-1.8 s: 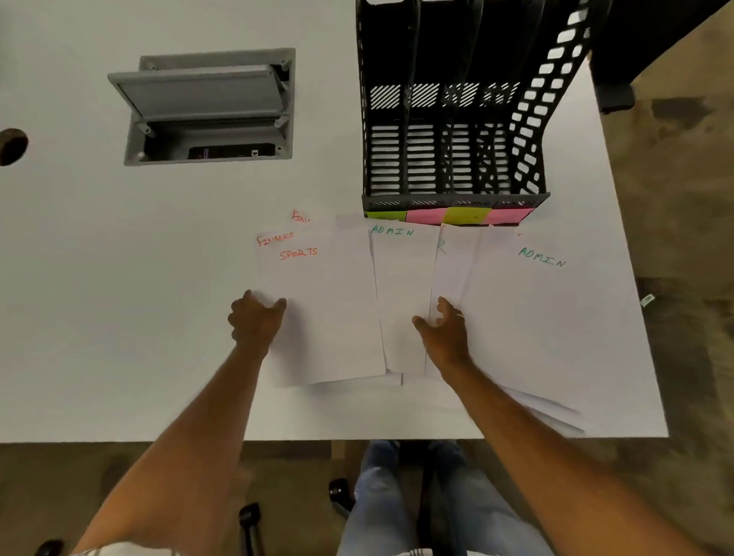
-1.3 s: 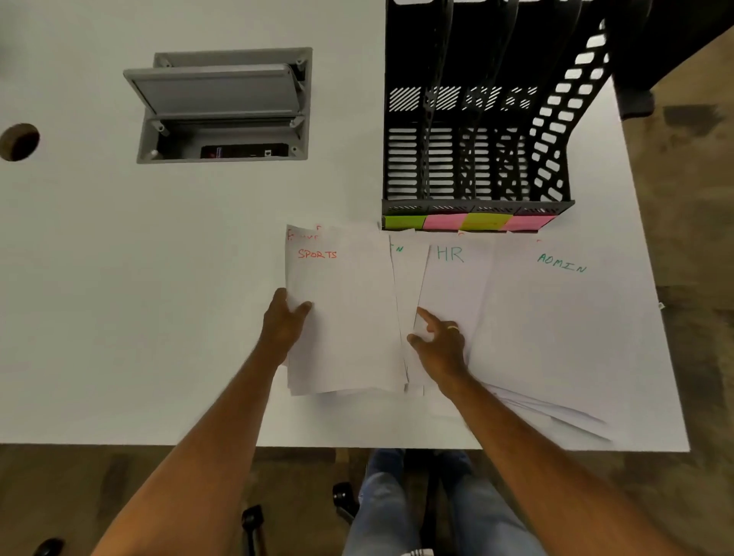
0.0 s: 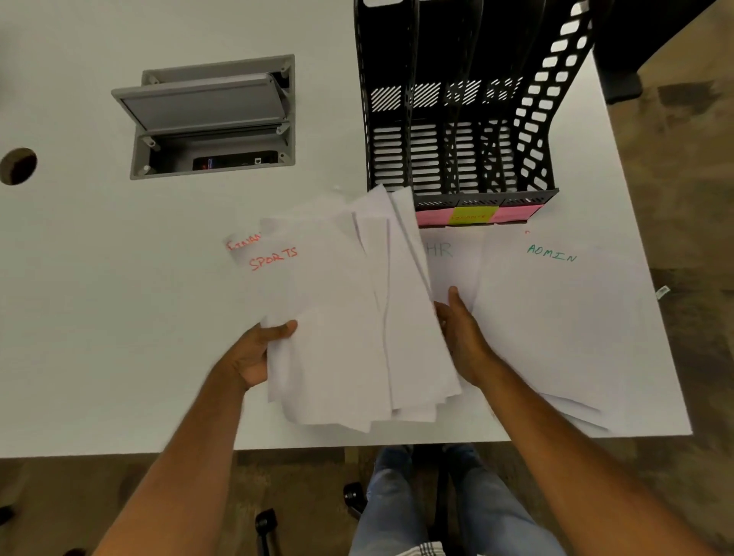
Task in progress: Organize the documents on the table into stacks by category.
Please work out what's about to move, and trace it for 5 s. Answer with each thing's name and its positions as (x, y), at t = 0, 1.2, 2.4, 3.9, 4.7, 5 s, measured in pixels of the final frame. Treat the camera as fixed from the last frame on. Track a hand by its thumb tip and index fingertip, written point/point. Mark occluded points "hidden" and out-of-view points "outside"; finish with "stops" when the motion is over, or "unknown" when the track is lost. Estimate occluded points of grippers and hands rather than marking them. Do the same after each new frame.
stack of white labelled papers: (350, 312) (419, 319) (438, 319) (419, 320) (414, 325) (414, 325)
white sheet marked ADMIN: (550, 321) (554, 318) (521, 282) (447, 312) (409, 308) (409, 309)
left hand: (298, 330)/(304, 317) (380, 307)/(367, 305) (404, 311)/(393, 311) (373, 295)/(373, 299) (375, 315)/(363, 310) (375, 315)/(362, 310)
right hand: (444, 290)/(415, 308) (565, 321)/(625, 331) (544, 296)/(562, 294) (480, 325)/(482, 294) (532, 328)/(588, 339) (559, 302)/(575, 314)

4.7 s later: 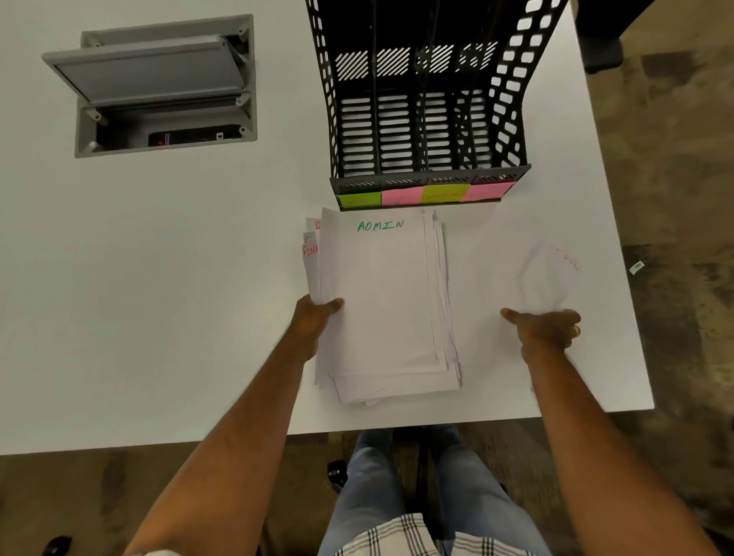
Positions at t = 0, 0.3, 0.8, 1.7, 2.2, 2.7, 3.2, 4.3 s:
stack of white labelled papers: (384, 310) (384, 310) (378, 318) (373, 294) (367, 223) (379, 244) (372, 344) (363, 335)
white sheet marked SPORTS: (516, 310) (521, 300) (386, 285) (375, 304) (376, 281) (378, 250) (380, 341) (398, 346)
white sheet marked ADMIN: (378, 292) (378, 294) (377, 267) (375, 208) hidden hidden hidden (334, 316)
left hand: (344, 300)/(333, 295) (344, 300)/(331, 295) (337, 294)/(341, 297) (338, 305)/(335, 292) (315, 253)/(294, 221) (330, 276)/(329, 277) (327, 345)/(331, 340) (327, 333)/(327, 327)
right hand: (504, 310)/(559, 318) (529, 284)/(545, 295) (433, 266)/(442, 260) (409, 284)/(442, 266) (421, 261)/(432, 248) (424, 265)/(437, 252) (431, 328)/(434, 331) (410, 341)/(455, 321)

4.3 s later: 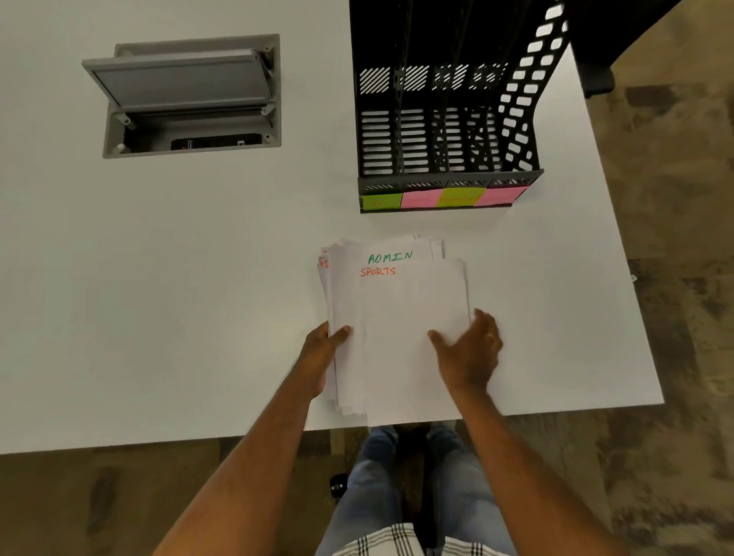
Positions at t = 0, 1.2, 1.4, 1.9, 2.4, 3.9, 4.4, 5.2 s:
stack of white labelled papers: (384, 330) (403, 317) (401, 311) (384, 320) (314, 321) (277, 322) (229, 307) (239, 297)
white sheet marked SPORTS: (417, 342) (564, 311) stops
white sheet marked ADMIN: (358, 310) (399, 316) (404, 308) (408, 311) (437, 301) (445, 302) stops
white sheet marked FINANCE: hidden hidden hidden (403, 302) (282, 311) (107, 291) (184, 283) (65, 288)
white sheet marked FINANCE: hidden hidden hidden hidden hidden (208, 272) (149, 278) (160, 266)
left hand: (350, 327)/(348, 323) (365, 322)/(361, 316) (367, 321)/(365, 314) (350, 326)/(346, 321) (267, 327)/(269, 323) (229, 329)/(232, 319) (183, 321)/(188, 308) (190, 308)/(198, 295)
right hand: (431, 335)/(473, 316) (526, 305)/(536, 285) (450, 308)/(467, 292) (452, 308)/(456, 330) (477, 319)/(498, 287) (348, 311)/(342, 312) (376, 323)/(386, 286) (331, 291)/(335, 286)

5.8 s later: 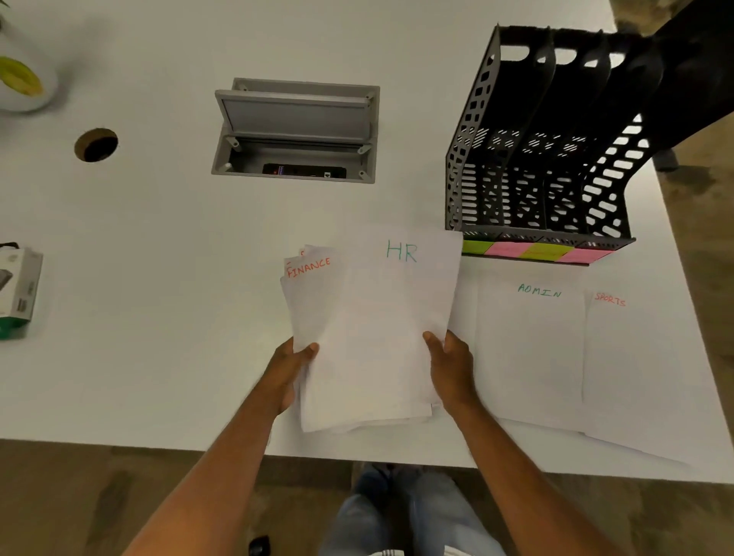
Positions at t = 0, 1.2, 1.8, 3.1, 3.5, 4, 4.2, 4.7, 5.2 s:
stack of white labelled papers: (350, 342) (297, 346) (328, 347) (298, 329) (330, 329) (370, 345) (394, 347) (418, 346) (453, 342)
white sheet marked HR: (390, 321) hidden hidden hidden hidden (293, 329) stops
white sheet marked FINANCE: (315, 310) (290, 342) (325, 343) (431, 330) (433, 341) (474, 320) stops
white sheet marked ADMIN: hidden hidden hidden (302, 322) (335, 324) (376, 337) (400, 339) (520, 357) (529, 353)
white sheet marked SPORTS: hidden hidden hidden (225, 297) (262, 287) (320, 291) (347, 300) (413, 342) (450, 339)
left hand: (319, 345)/(320, 335) (255, 361)/(254, 352) (285, 354)/(287, 346) (264, 353)/(262, 340) (291, 343)/(294, 333) (331, 354)/(333, 342) (353, 351)/(355, 342) (377, 353)/(380, 345) (413, 350)/(414, 341)
right hand: (430, 333)/(425, 332) (350, 386)/(357, 342) (406, 369)/(417, 340) (472, 362)/(482, 340) (454, 354)/(468, 336) (429, 332)/(439, 352) (472, 339)/(458, 353) (582, 366)/(592, 349) (535, 342)/(533, 338)

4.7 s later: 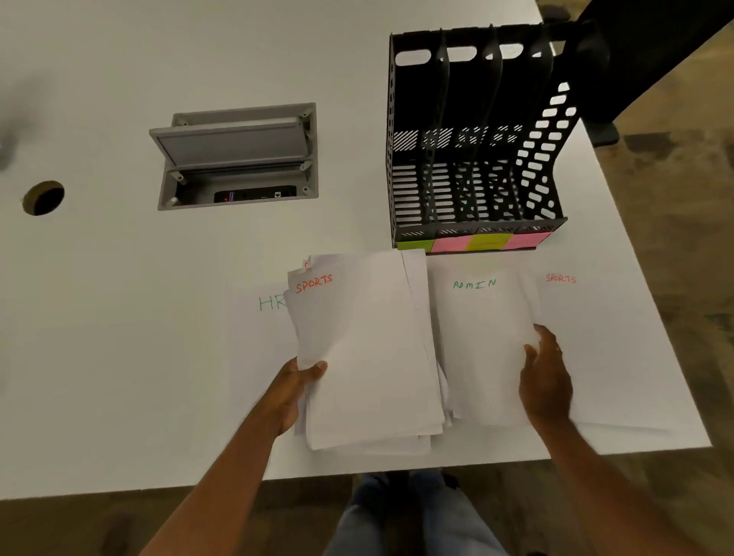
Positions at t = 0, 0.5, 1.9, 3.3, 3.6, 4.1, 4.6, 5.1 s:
stack of white labelled papers: (367, 353) (401, 345) (446, 358) (274, 372) (278, 375) (286, 366) (340, 359) (423, 346)
white sheet marked SPORTS: (365, 350) (399, 342) (588, 347) (588, 347) (588, 347) (588, 347) (588, 347) hidden
white sheet marked FINANCE: hidden hidden (464, 346) (367, 351) (354, 325) stops
white sheet marked SPORTS: hidden hidden hidden (287, 367) (298, 368) (318, 352) (426, 340) (572, 355)
white sheet marked ADMIN: hidden hidden hidden hidden hidden hidden (330, 344) (419, 339)
left hand: (325, 366)/(330, 358) (360, 359)/(363, 349) (403, 363)/(404, 357) (222, 382)/(229, 375) (231, 382)/(241, 374) (244, 374)/(252, 363) (313, 359)/(316, 348) (384, 349)/(383, 338)
right hand: (530, 350)/(539, 332) (471, 335)/(473, 331) (621, 359)/(634, 339) (414, 348)/(427, 326) (306, 365)/(337, 336) (346, 348)/(348, 369) (494, 341)/(495, 326) (639, 366)/(631, 357)

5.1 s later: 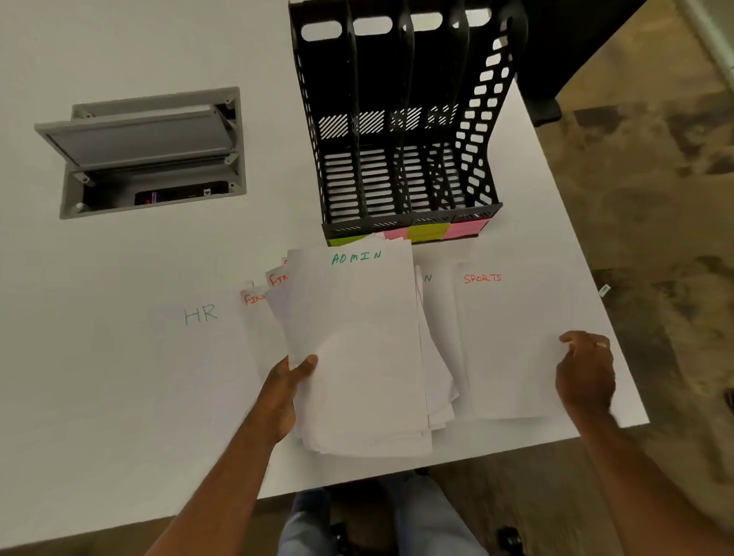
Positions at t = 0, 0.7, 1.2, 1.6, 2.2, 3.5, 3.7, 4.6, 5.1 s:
stack of white labelled papers: (360, 351) (341, 372) (316, 379) (306, 386) (246, 395) (117, 392) (163, 391) (182, 396) (194, 389)
white sheet marked ADMIN: (359, 342) (351, 357) (408, 339) (425, 353) (411, 356) stops
white sheet marked HR: hidden hidden (309, 374) (308, 380) (242, 388) (221, 365) hidden hidden hidden
white sheet marked FINANCE: hidden hidden (254, 295) (229, 310) (168, 313) (92, 376) (164, 380) (229, 348) (203, 373)
left hand: (317, 359)/(318, 345) (295, 377)/(299, 367) (269, 381)/(276, 375) (244, 398)/(252, 392) (186, 401)/(198, 391) (73, 410)/(101, 398) (94, 407)/(116, 395) (140, 407)/(151, 397) (149, 403)/(163, 390)
right hand: (578, 351)/(571, 343) (393, 349)/(407, 353) (466, 339)/(463, 328) (466, 346)/(477, 324) (279, 373)/(300, 340) (240, 368)/(250, 363) (245, 358)/(255, 348) (281, 357)/(287, 346) (279, 357)/(275, 358)

